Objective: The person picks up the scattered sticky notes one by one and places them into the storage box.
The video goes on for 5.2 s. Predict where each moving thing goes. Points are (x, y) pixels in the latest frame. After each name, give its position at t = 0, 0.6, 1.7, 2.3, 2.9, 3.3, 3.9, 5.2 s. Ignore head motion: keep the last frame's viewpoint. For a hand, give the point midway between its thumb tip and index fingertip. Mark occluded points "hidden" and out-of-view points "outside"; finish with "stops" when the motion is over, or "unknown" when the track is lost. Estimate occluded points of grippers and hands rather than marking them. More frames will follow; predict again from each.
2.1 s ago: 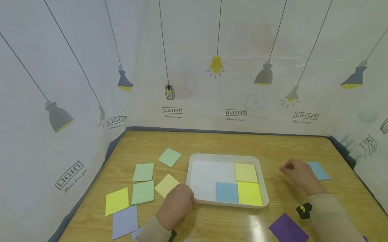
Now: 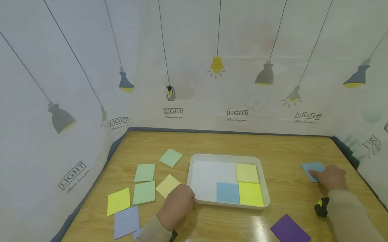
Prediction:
blue sticky note pad: (314, 171) (314, 170) (302, 165) (288, 163) (278, 165) (273, 166) (260, 171) (233, 184)
right hand: (313, 169) (314, 166) (304, 152) (289, 150) (278, 152) (272, 154) (258, 158) (231, 170)

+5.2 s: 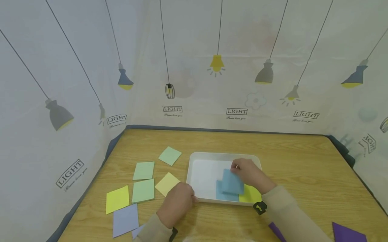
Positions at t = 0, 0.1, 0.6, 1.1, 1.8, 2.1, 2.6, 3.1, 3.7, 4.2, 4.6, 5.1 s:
blue sticky note pad: (233, 182) (232, 183) (228, 189) stops
right hand: (230, 169) (229, 169) (226, 176) (225, 180) (224, 180) (225, 178) (232, 177) (239, 179) (251, 185) (259, 192) (266, 196) (272, 203)

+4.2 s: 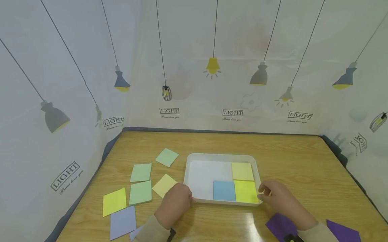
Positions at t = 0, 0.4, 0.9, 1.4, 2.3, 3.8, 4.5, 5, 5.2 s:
dark purple sticky note pad: (284, 228) (284, 228) (284, 228) (285, 229) (286, 232) (277, 207) (266, 194) (259, 190) (254, 187)
right hand: (255, 191) (262, 196) (268, 202) (268, 216) (269, 215) (271, 190) (261, 178) (254, 175) (249, 173)

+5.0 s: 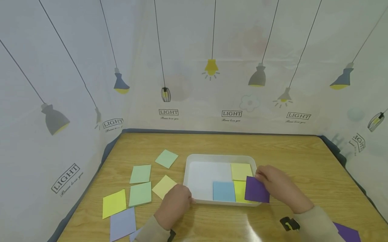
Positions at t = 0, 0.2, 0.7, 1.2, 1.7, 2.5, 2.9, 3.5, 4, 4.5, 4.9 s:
dark purple sticky note pad: (257, 190) (252, 187) (242, 181) (232, 174) (226, 170) (222, 171) stops
right hand: (253, 175) (248, 173) (239, 167) (230, 162) (225, 158) (220, 158) (220, 159) (220, 160) (220, 161) (222, 160) (226, 161)

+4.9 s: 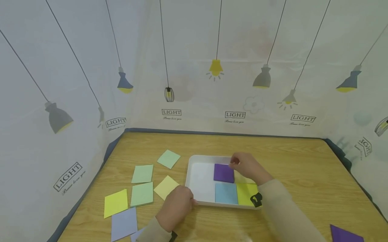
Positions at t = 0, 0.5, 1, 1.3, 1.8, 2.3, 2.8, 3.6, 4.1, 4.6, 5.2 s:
right hand: (228, 163) (232, 165) (240, 169) (246, 174) (254, 177) (272, 179) (286, 186) (310, 202) (320, 214) (323, 221) (320, 219)

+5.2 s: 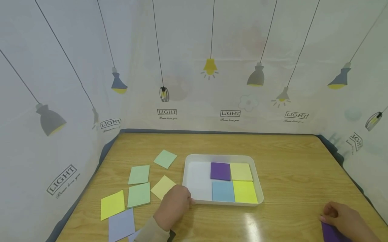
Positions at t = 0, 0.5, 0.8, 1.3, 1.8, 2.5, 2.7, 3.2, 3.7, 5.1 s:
dark purple sticky note pad: (335, 232) (334, 232) (331, 228) (325, 222) (309, 203) (284, 187) (276, 184) (258, 181) (242, 178) (222, 172)

